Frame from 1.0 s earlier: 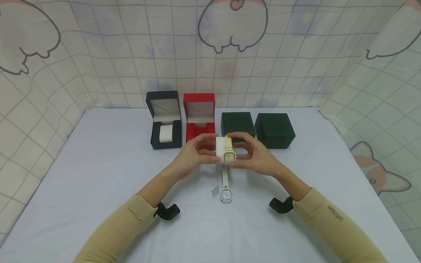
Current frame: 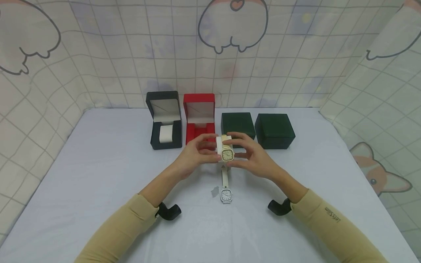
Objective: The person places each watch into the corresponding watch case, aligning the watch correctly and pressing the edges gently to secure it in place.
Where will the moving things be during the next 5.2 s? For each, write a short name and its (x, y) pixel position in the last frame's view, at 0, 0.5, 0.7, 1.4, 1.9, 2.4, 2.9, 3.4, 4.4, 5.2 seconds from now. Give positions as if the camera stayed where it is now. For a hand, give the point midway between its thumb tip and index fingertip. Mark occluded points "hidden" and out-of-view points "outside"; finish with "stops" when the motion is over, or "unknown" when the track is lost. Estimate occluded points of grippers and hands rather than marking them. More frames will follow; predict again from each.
cream and gold wristwatch: (227, 153) (227, 151) (227, 151) (225, 151) (225, 150) (226, 148) (222, 147) (221, 146) (210, 139) (200, 131)
white watch pillow: (223, 148) (223, 147) (223, 147) (223, 147) (223, 149) (223, 149) (222, 147) (220, 147) (210, 142) (200, 134)
left hand: (218, 145) (218, 145) (218, 145) (218, 146) (218, 147) (219, 147) (216, 145) (216, 146) (207, 141) (197, 132)

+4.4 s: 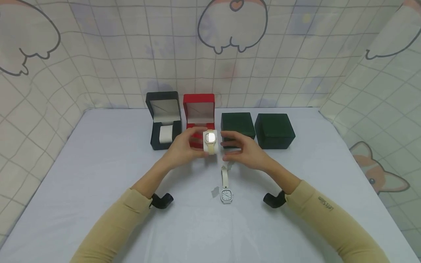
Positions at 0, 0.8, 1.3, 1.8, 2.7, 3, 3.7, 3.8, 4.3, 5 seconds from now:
cream and gold wristwatch: (210, 140) (200, 131) (200, 129) (201, 131) stops
white watch pillow: (210, 142) (200, 134) stops
left hand: (207, 141) (198, 132) (198, 131) (199, 132) (193, 127) (188, 118) (185, 100) (186, 99) (189, 95) (194, 98)
right hand: (221, 146) (221, 147) (219, 146) (219, 145) (219, 132) (218, 120) (215, 102) (213, 100) (211, 97) (207, 101)

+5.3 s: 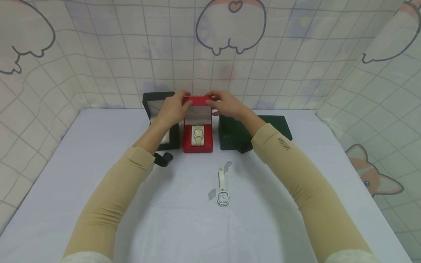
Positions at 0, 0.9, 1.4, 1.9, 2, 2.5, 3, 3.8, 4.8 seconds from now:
left hand: (192, 100) (194, 106) (194, 109) (194, 111) (194, 111) (194, 113) (193, 115) (193, 118) (193, 121)
right hand: (205, 102) (203, 107) (203, 110) (204, 111) (204, 111) (203, 113) (203, 116) (203, 118) (202, 121)

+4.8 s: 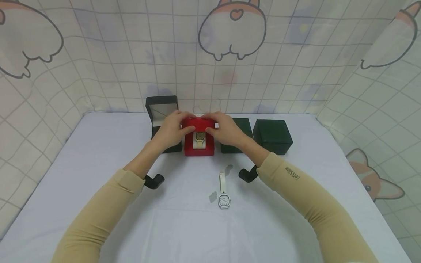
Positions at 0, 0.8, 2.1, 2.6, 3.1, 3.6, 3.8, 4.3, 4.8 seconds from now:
left hand: (195, 124) (195, 125) (195, 130) (196, 133) (196, 136) (196, 139) (196, 141) (195, 141) (189, 141)
right hand: (204, 124) (203, 126) (204, 130) (204, 133) (204, 137) (204, 140) (204, 142) (206, 144) (210, 145)

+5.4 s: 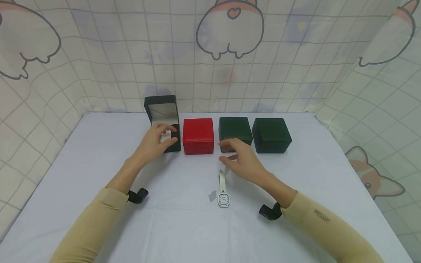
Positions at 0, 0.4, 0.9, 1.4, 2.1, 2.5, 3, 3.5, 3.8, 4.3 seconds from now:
left hand: (177, 136) (171, 135) (166, 133) (166, 135) (165, 136) (165, 136) (165, 136) (164, 135) (164, 133) (163, 131)
right hand: (219, 151) (226, 157) (228, 168) (226, 176) (225, 181) (224, 185) (223, 186) (223, 187) (223, 186) (224, 181)

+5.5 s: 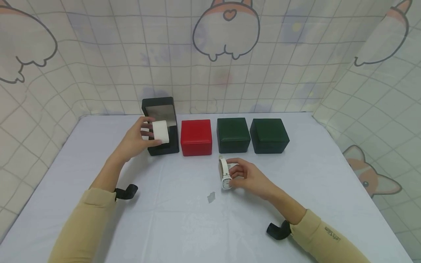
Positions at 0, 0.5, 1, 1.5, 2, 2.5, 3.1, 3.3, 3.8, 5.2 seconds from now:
white watch pillow: (160, 132) (166, 136) (176, 141) (189, 151) (199, 159) (204, 163) (206, 164) (206, 164) (208, 165) (206, 157)
white wristwatch: (226, 178) (227, 175) (226, 173) (226, 169) (223, 167) (221, 167) (220, 168) (219, 169) (218, 170) (216, 159)
left hand: (160, 131) (165, 135) (174, 140) (186, 148) (197, 157) (202, 160) (204, 161) (205, 161) (208, 162) (204, 154)
right hand: (226, 171) (227, 168) (226, 165) (226, 162) (223, 160) (220, 160) (219, 161) (219, 161) (217, 162) (215, 161)

